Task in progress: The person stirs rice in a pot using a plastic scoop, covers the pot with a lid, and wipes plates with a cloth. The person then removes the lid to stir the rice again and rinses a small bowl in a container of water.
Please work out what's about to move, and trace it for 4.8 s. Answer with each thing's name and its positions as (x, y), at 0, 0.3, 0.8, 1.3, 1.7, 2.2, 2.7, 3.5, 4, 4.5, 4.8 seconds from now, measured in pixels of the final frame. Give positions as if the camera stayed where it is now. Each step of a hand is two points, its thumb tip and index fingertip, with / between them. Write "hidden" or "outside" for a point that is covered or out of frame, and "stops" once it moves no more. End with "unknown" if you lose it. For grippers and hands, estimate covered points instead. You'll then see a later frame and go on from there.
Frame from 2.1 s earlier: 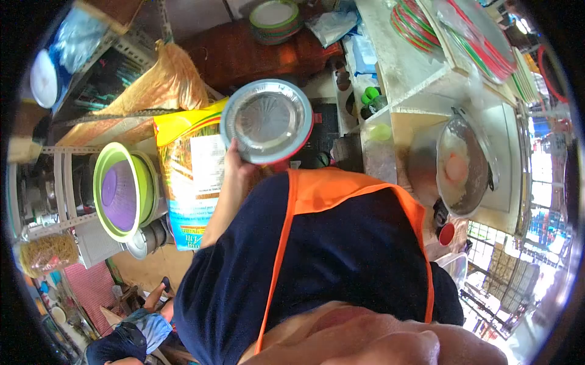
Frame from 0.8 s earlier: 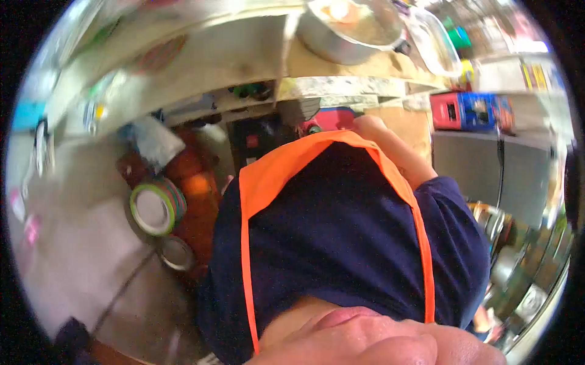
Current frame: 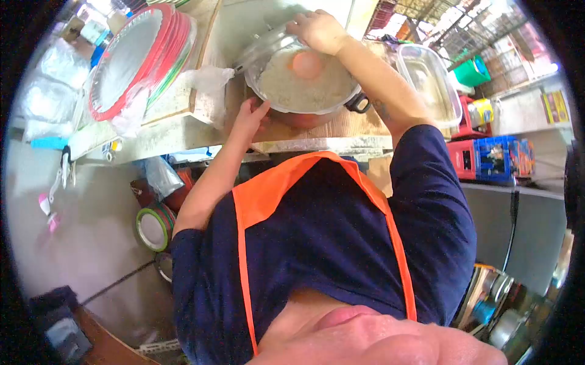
metal pot lid: (270, 44) (265, 24) (300, 21) stops
orange plastic scoop: (307, 64) (307, 64) (307, 64) (314, 66) (302, 54) (293, 70) (293, 57) (288, 62) (272, 79) (289, 60) (286, 79)
left hand: (269, 104)/(262, 102) (277, 105)/(271, 102) (270, 107)/(267, 102) (264, 102)/(249, 86) (269, 105)/(258, 86) (266, 102)/(259, 87) (264, 98)/(259, 88) (262, 96)/(258, 81) (275, 102)/(263, 90) (265, 92)/(255, 74) (264, 87)/(254, 69)
right hand: (301, 33)/(295, 27) (299, 3)/(301, 3) (285, 38)/(288, 36) (322, 66)/(328, 62) (309, 66)/(313, 65) (291, 87)/(294, 87) (292, 81)/(292, 81) (286, 82)/(283, 79) (278, 92)/(280, 92) (292, 79)/(288, 79) (295, 81)/(295, 80)

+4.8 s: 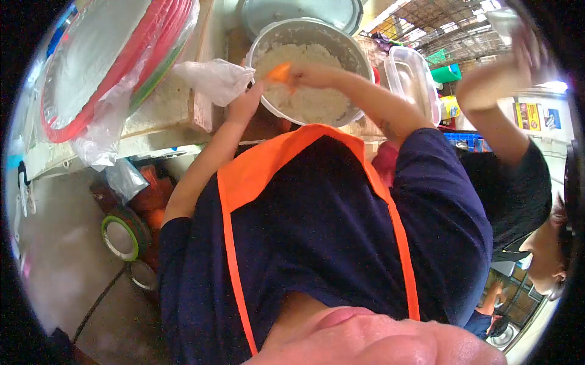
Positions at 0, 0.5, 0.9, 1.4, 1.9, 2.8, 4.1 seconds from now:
orange plastic scoop: (280, 73) (290, 53) (272, 60) (283, 73) (292, 84) (292, 56) (282, 77)
left hand: (260, 82)/(249, 60) (271, 89)/(247, 75) (268, 96)/(250, 76) (269, 100)/(248, 90) (256, 84)/(243, 79) (248, 78)/(238, 75) (248, 73)/(239, 70)
right hand: (291, 77)/(290, 75) (284, 75)/(282, 76) (278, 79)/(276, 77) (292, 92)/(288, 88) (303, 82)/(302, 82) (291, 70)/(284, 72) (288, 85)/(282, 88)

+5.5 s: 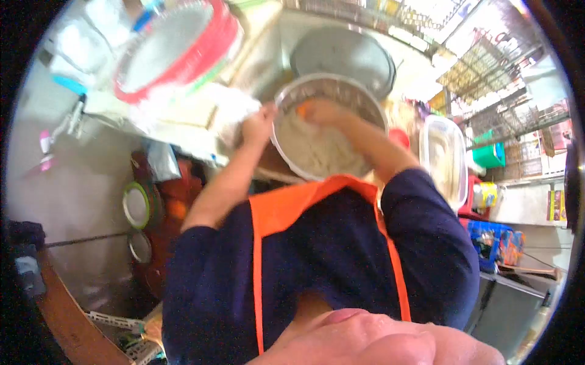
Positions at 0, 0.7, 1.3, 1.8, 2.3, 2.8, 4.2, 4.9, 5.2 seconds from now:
orange plastic scoop: (303, 109) (312, 126) (319, 107) (294, 111) (324, 115) (308, 114) (317, 119) (345, 125) (347, 121)
right hand: (312, 121)/(312, 121) (320, 131)/(319, 130) (314, 117)/(316, 121) (297, 122)/(298, 120) (321, 129)/(322, 128) (312, 125)/(314, 124) (321, 130)/(321, 130) (340, 140)/(345, 141) (340, 131)/(342, 131)

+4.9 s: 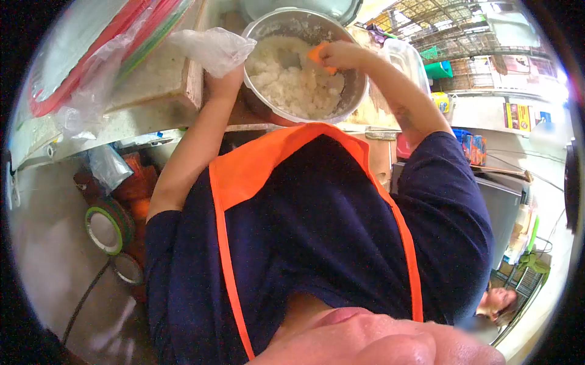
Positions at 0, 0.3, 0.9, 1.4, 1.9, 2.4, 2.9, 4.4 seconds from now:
orange plastic scoop: (321, 56) (326, 52) (291, 73) (285, 59) (316, 62) (301, 51) (279, 52) (277, 93)
right hand: (319, 72)/(322, 73) (322, 62)/(320, 63) (298, 88)/(297, 85) (290, 58)/(288, 58) (305, 59)/(306, 59) (283, 42)/(287, 47) (276, 59)/(276, 58) (290, 96)/(288, 95)

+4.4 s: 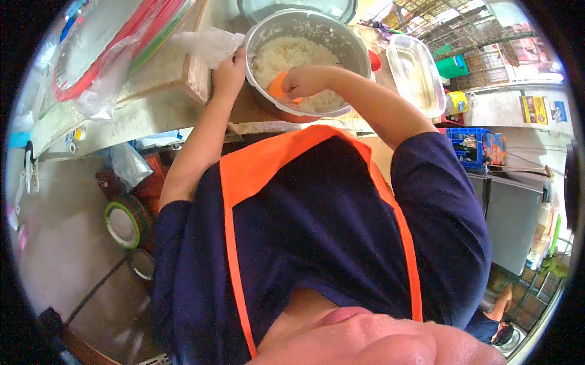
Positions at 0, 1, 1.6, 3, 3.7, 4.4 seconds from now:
metal pot of rice: (306, 65) (318, 58) (313, 61) (309, 59) stops
orange plastic scoop: (281, 88) (323, 49) (351, 77) (311, 83) (303, 84) (281, 81)
left hand: (246, 53)/(238, 46) (281, 104)/(261, 62) (278, 92)/(276, 65) (264, 102)/(242, 51) (267, 98)/(240, 50) (268, 99)/(243, 49)
right hand: (293, 89)/(292, 89) (326, 66)/(322, 63) (326, 98)/(333, 93) (319, 91)/(322, 88) (303, 83)/(305, 80) (289, 60)/(298, 63)

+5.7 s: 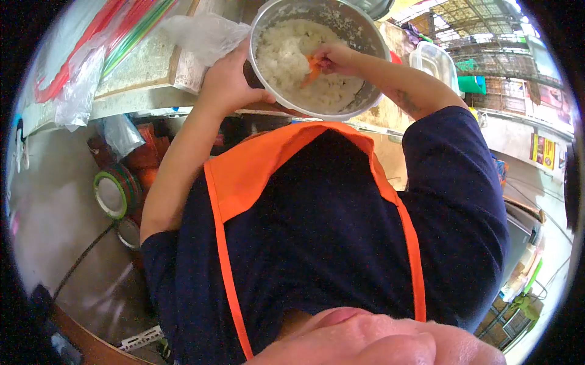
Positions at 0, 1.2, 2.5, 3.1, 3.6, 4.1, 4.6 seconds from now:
orange plastic scoop: (309, 68) (299, 34) (288, 65) (320, 30) (306, 58) (272, 36) (280, 35)
left hand: (270, 100)/(248, 33) (271, 102)/(245, 32) (267, 102)/(243, 37) (267, 102)/(243, 36) (268, 96)/(248, 46) (267, 101)/(245, 35) (265, 98)/(244, 31)
right hand: (312, 57)/(313, 60) (314, 68)/(309, 65) (298, 83)/(298, 79) (314, 55)/(316, 53) (312, 69)/(316, 68) (285, 52)/(287, 49) (282, 41)/(281, 43)

